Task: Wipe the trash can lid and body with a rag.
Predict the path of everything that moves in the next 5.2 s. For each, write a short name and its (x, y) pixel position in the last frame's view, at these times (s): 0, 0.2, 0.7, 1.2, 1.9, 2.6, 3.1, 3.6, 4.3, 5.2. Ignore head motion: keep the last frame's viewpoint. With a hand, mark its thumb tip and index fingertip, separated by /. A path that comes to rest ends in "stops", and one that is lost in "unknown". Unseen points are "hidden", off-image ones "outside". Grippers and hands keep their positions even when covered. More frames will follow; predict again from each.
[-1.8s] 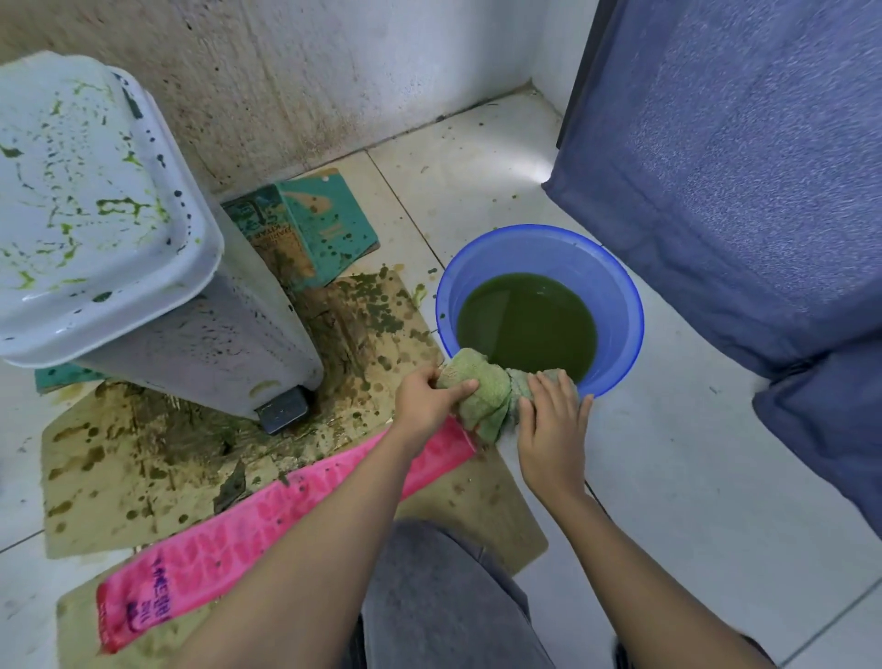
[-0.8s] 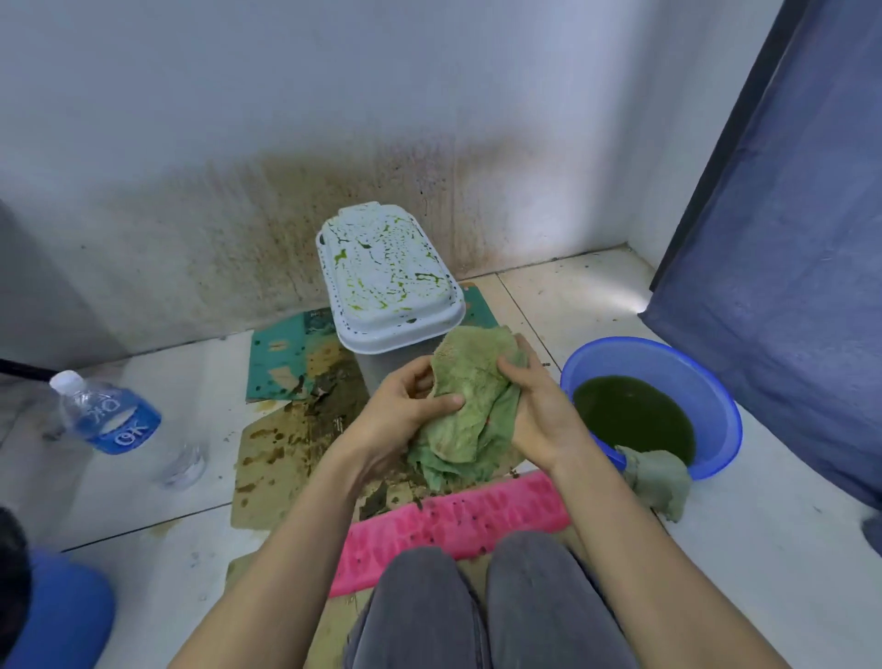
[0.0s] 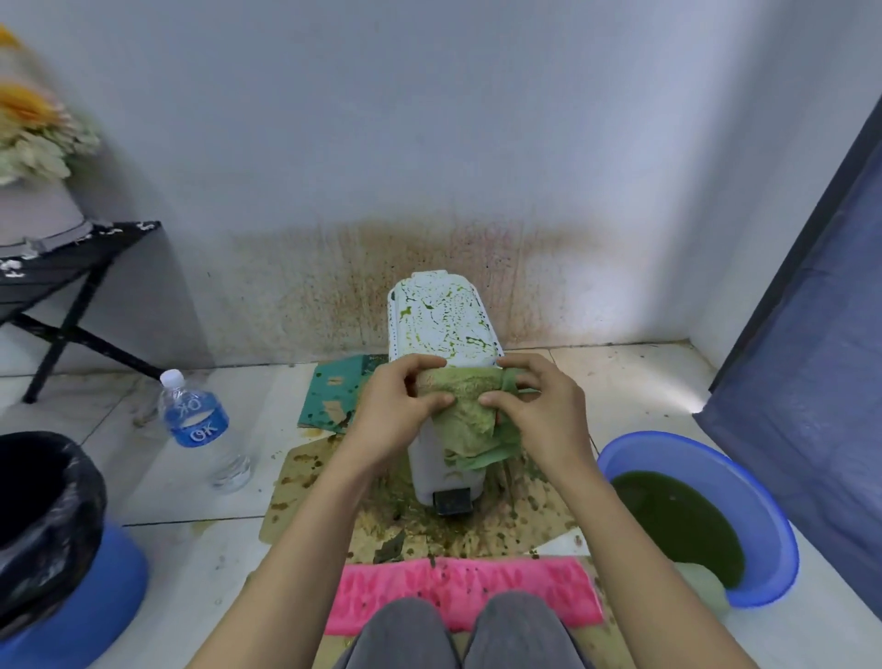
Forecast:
green rag: (471, 411) (467, 393) (442, 310) (449, 311) (434, 296) (446, 292) (435, 290) (440, 323) (475, 306) (445, 299)
left hand: (456, 396)/(449, 357) (444, 369)/(442, 362) (441, 288)/(419, 266) (451, 295)/(424, 283) (425, 281)/(405, 277) (444, 283)/(435, 270) (428, 281)/(417, 271) (443, 316)/(439, 304) (481, 300)/(482, 289) (443, 295)/(448, 282)
right hand: (481, 397)/(498, 358) (473, 375)/(485, 353) (482, 274)/(476, 280) (471, 311)/(473, 297) (476, 308)/(474, 292) (479, 311)/(479, 298) (478, 314)/(479, 304) (484, 309)/(486, 303) (505, 301)/(504, 304) (492, 333)/(491, 328)

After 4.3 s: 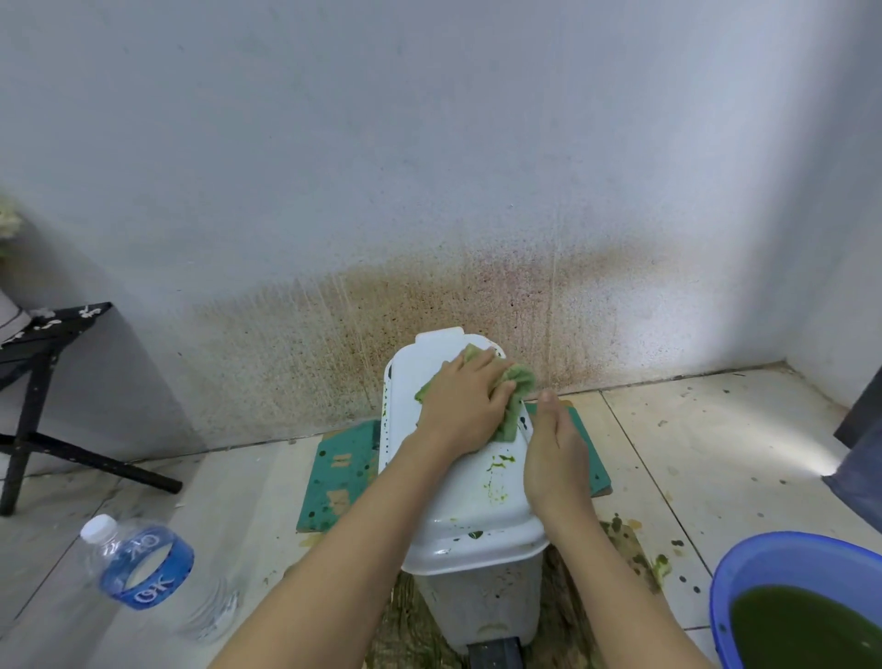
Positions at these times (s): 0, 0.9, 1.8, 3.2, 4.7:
green rag: (502, 389) (456, 382) (425, 348) (400, 505) (387, 440)
left hand: (509, 379)/(509, 357) (454, 376)/(459, 352) (450, 331)/(456, 346) (394, 473)/(395, 442) (374, 410)/(382, 397)
right hand: (548, 390)/(545, 383) (533, 439)/(530, 419) (524, 433)/(515, 419) (519, 439)/(509, 425) (430, 457)/(455, 406)

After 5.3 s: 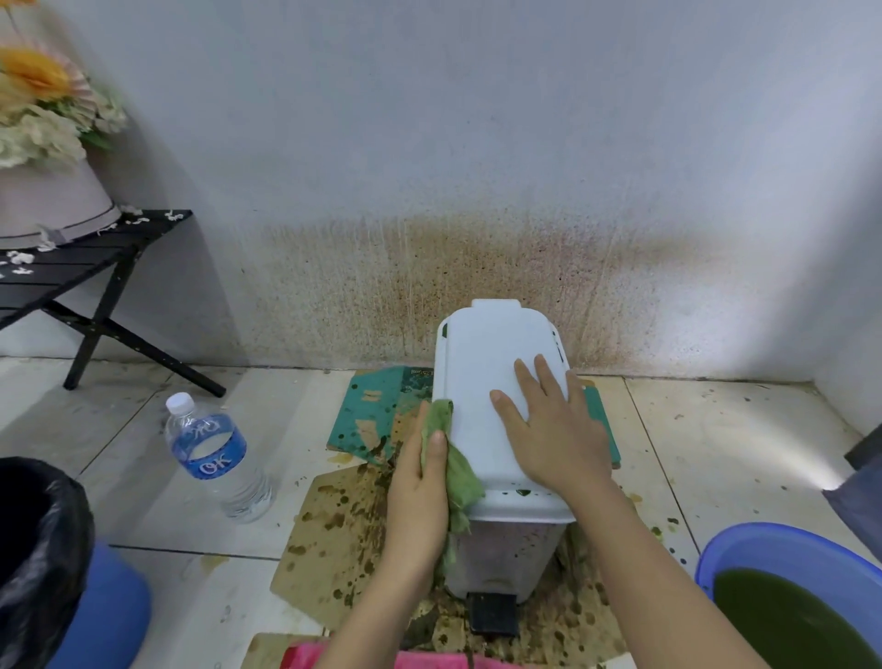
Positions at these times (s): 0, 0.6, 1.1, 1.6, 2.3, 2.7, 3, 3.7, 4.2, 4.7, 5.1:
green rag: (455, 469) (545, 488) (565, 420) (578, 484) (593, 448) (574, 344) (512, 423) (571, 481) (568, 459) (470, 507) (475, 502)
gray pedal trash can with white lid: (499, 455) (554, 449) (560, 453) (558, 452) (559, 459) (567, 454) (568, 462) (553, 459) (547, 468) (557, 464) (564, 467)
left hand: (440, 425)/(429, 396) (542, 455)/(523, 420) (569, 407)/(553, 382) (573, 474)/(554, 439) (589, 446)/(580, 410) (571, 340)/(572, 324) (505, 419)/(496, 406) (567, 495)/(558, 453) (595, 468)/(581, 429) (462, 507)/(461, 498) (468, 504)/(465, 491)
right hand: (499, 389)/(519, 355) (576, 382)/(604, 355) (584, 375)/(613, 351) (595, 378)/(628, 341) (607, 382)/(633, 344) (613, 382)/(637, 343) (627, 388)/(647, 349) (613, 385)/(636, 345) (589, 382)/(618, 340) (604, 386)/(627, 345) (622, 390)/(643, 350)

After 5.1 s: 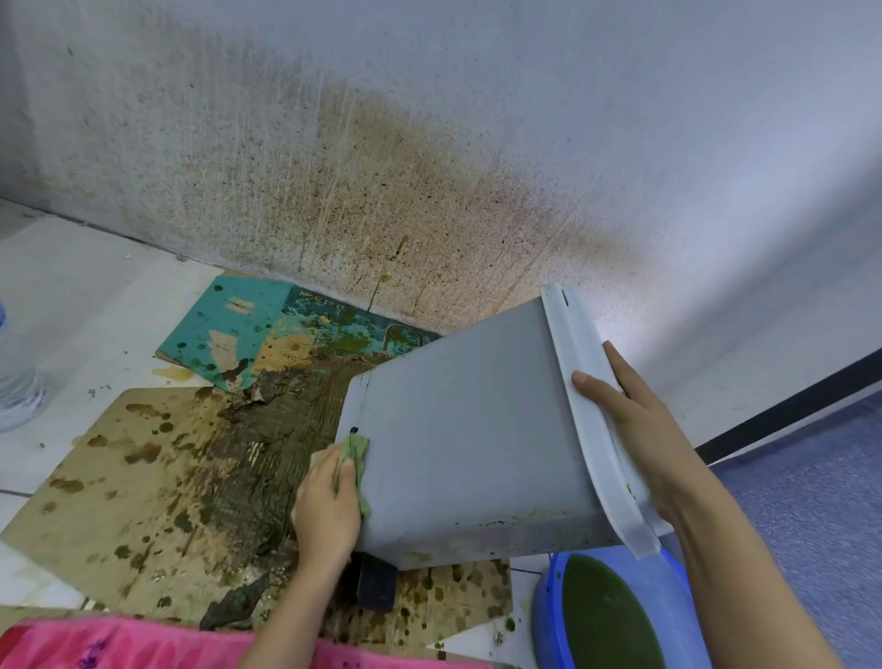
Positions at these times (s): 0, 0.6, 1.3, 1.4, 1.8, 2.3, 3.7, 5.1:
green rag: (354, 459) (381, 369) (466, 346) (426, 348) (429, 423) (345, 449) (506, 365) (544, 450)
gray pedal trash can with white lid: (489, 441) (499, 435) (484, 430) (491, 426) (476, 426) (456, 424) (418, 431) (394, 413)
left hand: (346, 461)/(344, 445) (381, 368)/(374, 353) (463, 346)/(462, 322) (423, 344)/(415, 331) (421, 422)/(410, 398) (334, 448)/(339, 441) (539, 382)/(533, 329) (515, 338)/(486, 270)
right hand: (583, 369)/(606, 333) (596, 375)/(614, 339) (568, 361)/(593, 323) (566, 353)/(594, 317) (538, 339)/(573, 301) (444, 316)/(488, 281) (546, 392)/(493, 378) (580, 438)/(538, 405)

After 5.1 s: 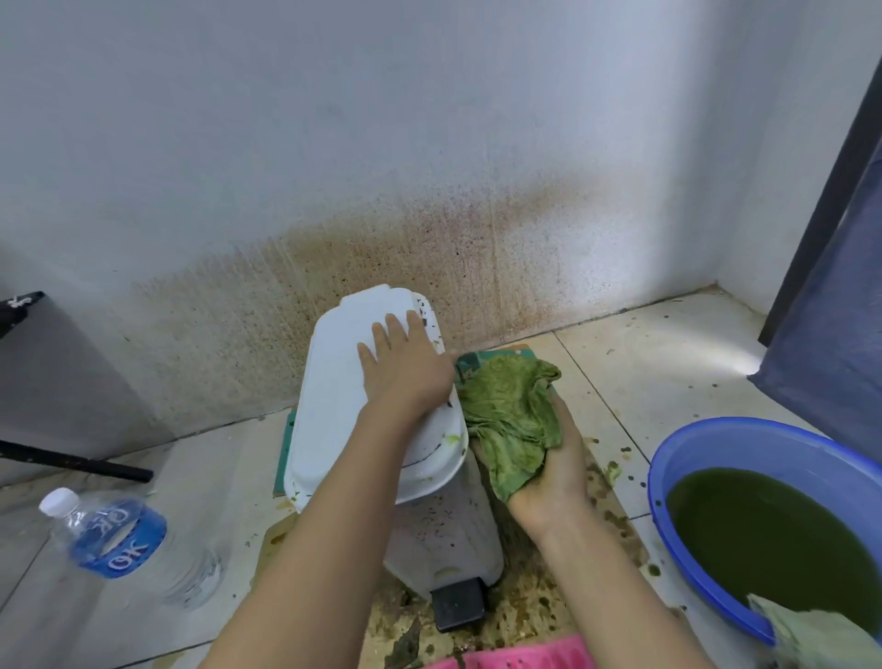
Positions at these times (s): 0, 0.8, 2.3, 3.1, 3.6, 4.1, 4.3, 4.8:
green rag: (510, 414) (292, 449) (310, 448) (338, 459) (423, 459) (413, 440) (391, 420) (418, 431)
gray pedal trash can with white lid: (407, 448) (342, 465) (334, 469) (344, 464) (349, 465) (334, 478) (333, 470) (331, 477)
left hand: (450, 342)/(404, 307) (280, 363)/(246, 352) (276, 396)/(264, 364) (304, 389)/(262, 344) (315, 387)/(271, 337) (284, 409)/(249, 351) (284, 401)/(249, 342) (279, 417)/(252, 355)
right hand: (533, 388)/(487, 382) (289, 429)/(301, 392) (267, 448)/(265, 410) (320, 471)/(315, 431) (429, 448)/(431, 434) (415, 431)/(428, 415) (393, 410)/(402, 394) (423, 423)/(432, 411)

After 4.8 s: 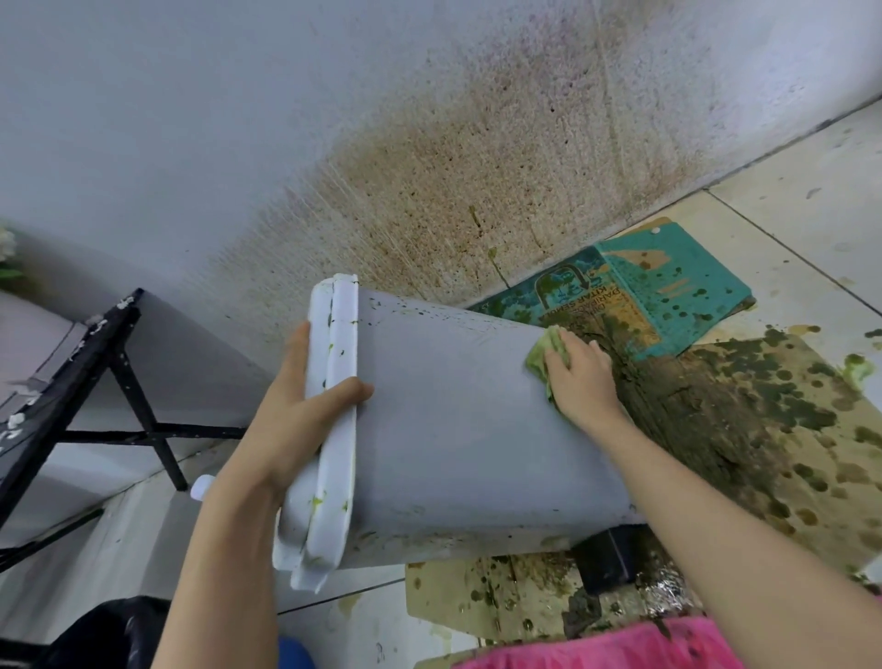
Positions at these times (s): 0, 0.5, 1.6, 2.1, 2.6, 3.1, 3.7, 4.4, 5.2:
green rag: (546, 357) (535, 409) (416, 345) (447, 309) (547, 459) (600, 409) (494, 206) (617, 276) (654, 390)
gray pedal trash can with white lid: (455, 435) (448, 434) (461, 422) (459, 422) (469, 421) (469, 405) (524, 398) (546, 389) (546, 395)
left hand: (371, 382)/(321, 309) (363, 375)/(306, 308) (355, 316)/(324, 281) (362, 314)/(336, 269) (353, 323)/(339, 278) (393, 302)/(389, 266) (502, 255)/(488, 211) (561, 234)/(538, 195) (464, 339)/(426, 325)
right hand: (551, 346)/(559, 329) (534, 403)/(532, 365) (399, 346)/(393, 298) (449, 296)/(455, 269) (541, 486)/(532, 428) (626, 381)/(601, 350) (496, 185)/(496, 163) (619, 247)/(594, 206) (688, 325)/(681, 261)

